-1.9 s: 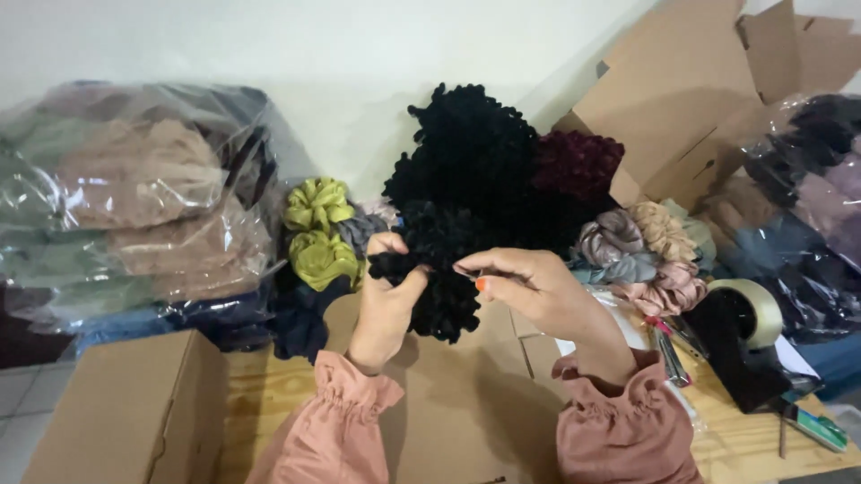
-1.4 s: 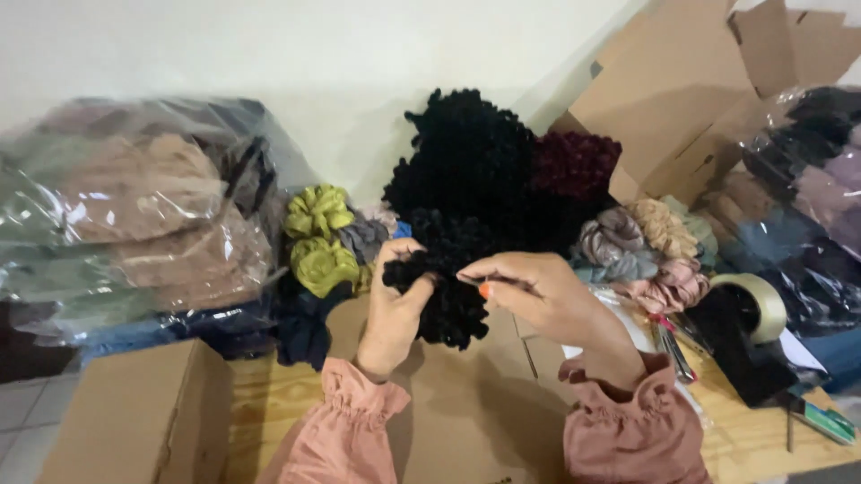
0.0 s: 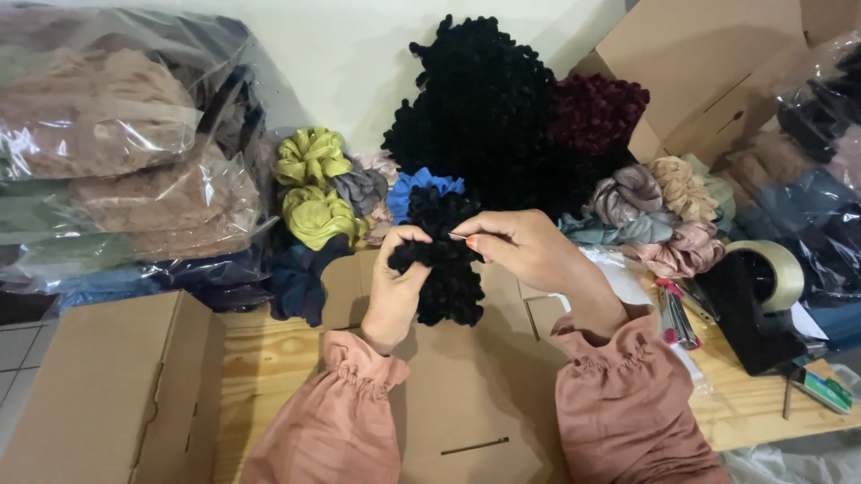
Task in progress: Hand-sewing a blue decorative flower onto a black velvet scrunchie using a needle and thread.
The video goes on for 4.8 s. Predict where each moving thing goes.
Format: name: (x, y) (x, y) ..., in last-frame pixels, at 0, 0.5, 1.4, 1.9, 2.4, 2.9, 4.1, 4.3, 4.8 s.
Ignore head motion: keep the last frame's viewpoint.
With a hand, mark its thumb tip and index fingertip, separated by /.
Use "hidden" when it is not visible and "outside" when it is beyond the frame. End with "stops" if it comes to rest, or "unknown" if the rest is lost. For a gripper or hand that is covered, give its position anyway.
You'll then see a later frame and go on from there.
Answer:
left hand: (429, 251)/(424, 234) (419, 243)/(402, 240) (425, 239)/(408, 244) (431, 256)/(413, 234) (426, 262)/(436, 245) (436, 248)/(421, 250) (435, 263)/(414, 202) (437, 261)/(422, 225) (444, 261)/(427, 258)
right hand: (475, 238)/(451, 231) (475, 235)/(452, 224) (482, 235)/(458, 223) (485, 233)/(462, 211) (479, 237)/(455, 224) (483, 237)/(457, 231) (469, 251)/(441, 231) (477, 242)/(450, 228) (471, 240)/(449, 219)

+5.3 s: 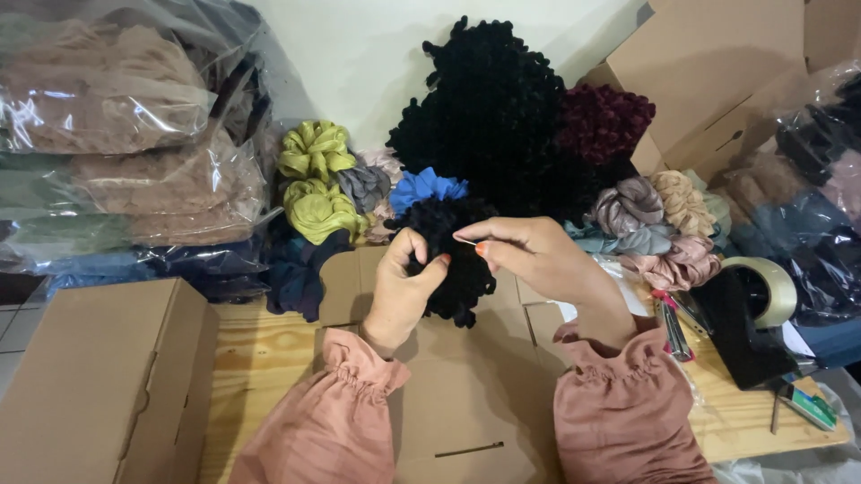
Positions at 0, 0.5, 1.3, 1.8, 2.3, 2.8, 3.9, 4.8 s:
thin metal needle: (467, 242) (472, 240) (467, 240) (465, 241) (464, 245) (466, 249) (483, 233) (471, 245)
left hand: (443, 252)/(420, 259) (431, 258)/(402, 202) (443, 247)/(425, 241) (424, 248)/(407, 244) (426, 257)/(430, 211) (436, 247)/(413, 237) (428, 257)/(432, 242) (427, 251)/(416, 248)
right hand: (484, 246)/(456, 233) (487, 242)/(462, 230) (484, 242)/(458, 231) (479, 242)/(455, 229) (480, 247)/(455, 237) (482, 249)/(456, 239) (502, 239)/(469, 220) (488, 245)/(460, 238)

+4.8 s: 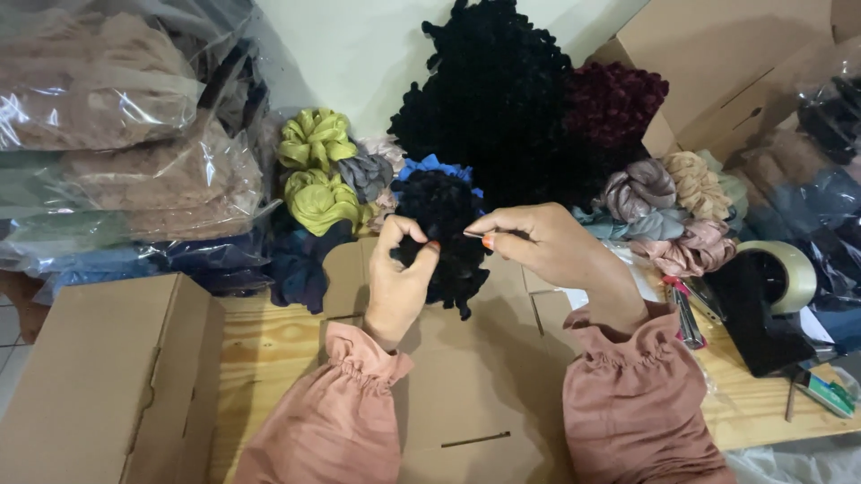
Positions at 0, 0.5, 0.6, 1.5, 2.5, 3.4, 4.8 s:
left hand: (431, 241)/(419, 238) (440, 244)/(436, 197) (439, 244)/(448, 219) (430, 243)/(410, 231) (443, 233)/(431, 249) (428, 247)/(408, 206) (420, 245)/(423, 205)

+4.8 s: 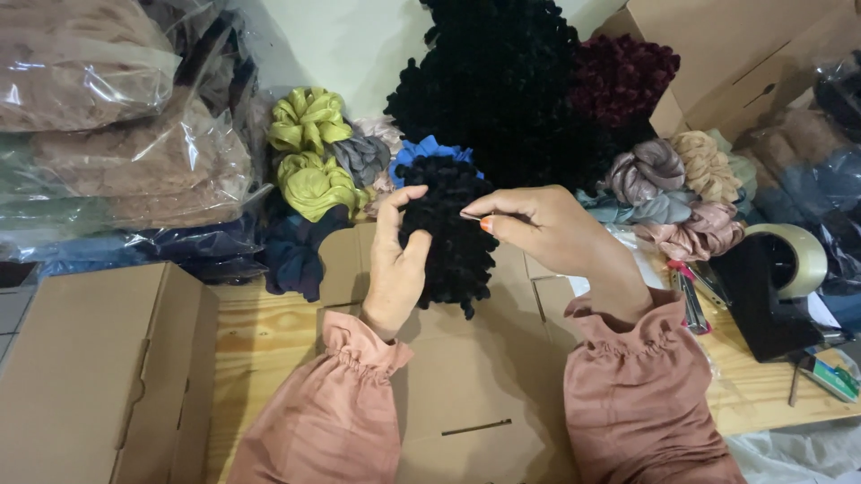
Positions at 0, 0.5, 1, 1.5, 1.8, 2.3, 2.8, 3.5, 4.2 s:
thin metal needle: (472, 218) (475, 220) (471, 227) (466, 224) (462, 222) (463, 221) (469, 215) (469, 226) (454, 238)
left hand: (417, 230)/(419, 188) (429, 233)/(424, 215) (448, 232)/(429, 222) (449, 230)/(444, 198) (450, 233)/(442, 200) (449, 233)/(439, 201) (419, 224)/(414, 205) (424, 218)/(421, 206) (437, 225)/(426, 227)
right hand: (490, 217)/(460, 206) (491, 220)/(466, 214) (498, 230)/(462, 217) (485, 226)/(454, 211) (482, 225)/(454, 212) (482, 221)/(452, 212) (488, 219)/(459, 204) (491, 226)/(459, 217) (471, 238)/(444, 225)

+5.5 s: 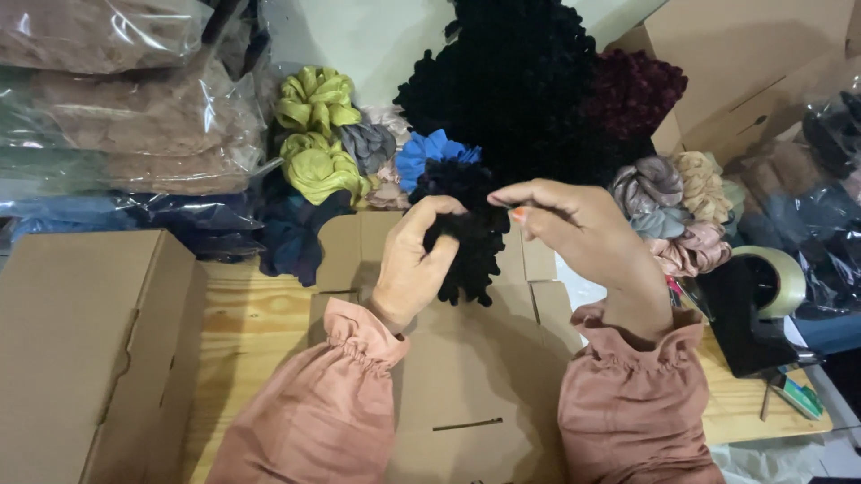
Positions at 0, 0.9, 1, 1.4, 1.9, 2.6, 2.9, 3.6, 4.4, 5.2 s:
black velvet scrunchie: (460, 231) (463, 233) (461, 234) (460, 233) (464, 236) (468, 241) (469, 250) (449, 237) (446, 240) (455, 242)
thin metal needle: (506, 207) (491, 216) (492, 217) (494, 216) (499, 206) (495, 196) (485, 198) (483, 225) (493, 214) (492, 220)
left hand: (449, 230)/(465, 207) (463, 229)/(447, 224) (463, 232)/(449, 226) (468, 240)/(454, 235) (467, 242)/(447, 220) (456, 248)/(458, 218) (426, 218)/(429, 229) (419, 233)/(403, 225) (430, 248)/(402, 219) (441, 246)/(405, 172)
right hand: (523, 210)/(492, 188) (511, 217)/(477, 201) (514, 215)/(482, 205) (514, 216)/(485, 204) (518, 208)/(489, 196) (510, 201)/(487, 191) (496, 203)/(475, 190) (500, 226)/(473, 216) (512, 218)/(481, 202) (513, 226)/(478, 214)

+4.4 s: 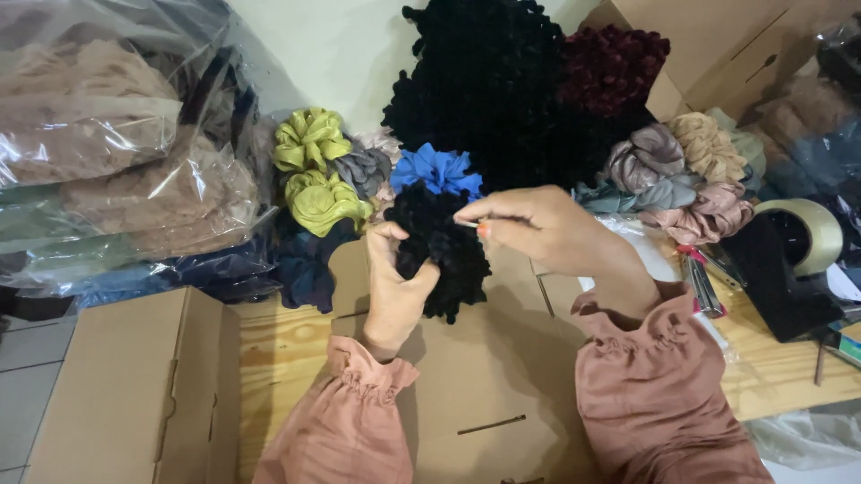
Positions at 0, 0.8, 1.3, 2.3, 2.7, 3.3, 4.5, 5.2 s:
black velvet scrunchie: (439, 251) (444, 253) (444, 255) (448, 260) (448, 261) (433, 230) (433, 240) (428, 244)
thin metal needle: (468, 223) (469, 228) (464, 228) (460, 261) (461, 243) (473, 235) (468, 224) (453, 245)
left hand: (426, 261)/(393, 239) (432, 258)/(386, 197) (440, 268)/(435, 245) (443, 267)/(444, 222) (444, 268)/(444, 248) (439, 256)/(421, 252) (441, 255)/(423, 252) (441, 261)/(433, 247)
right hand: (487, 224)/(455, 215) (491, 232)/(456, 225) (483, 225)/(448, 217) (476, 254)/(443, 240) (479, 238)/(449, 236) (488, 235)/(459, 220) (487, 226)/(456, 213) (470, 240)/(439, 227)

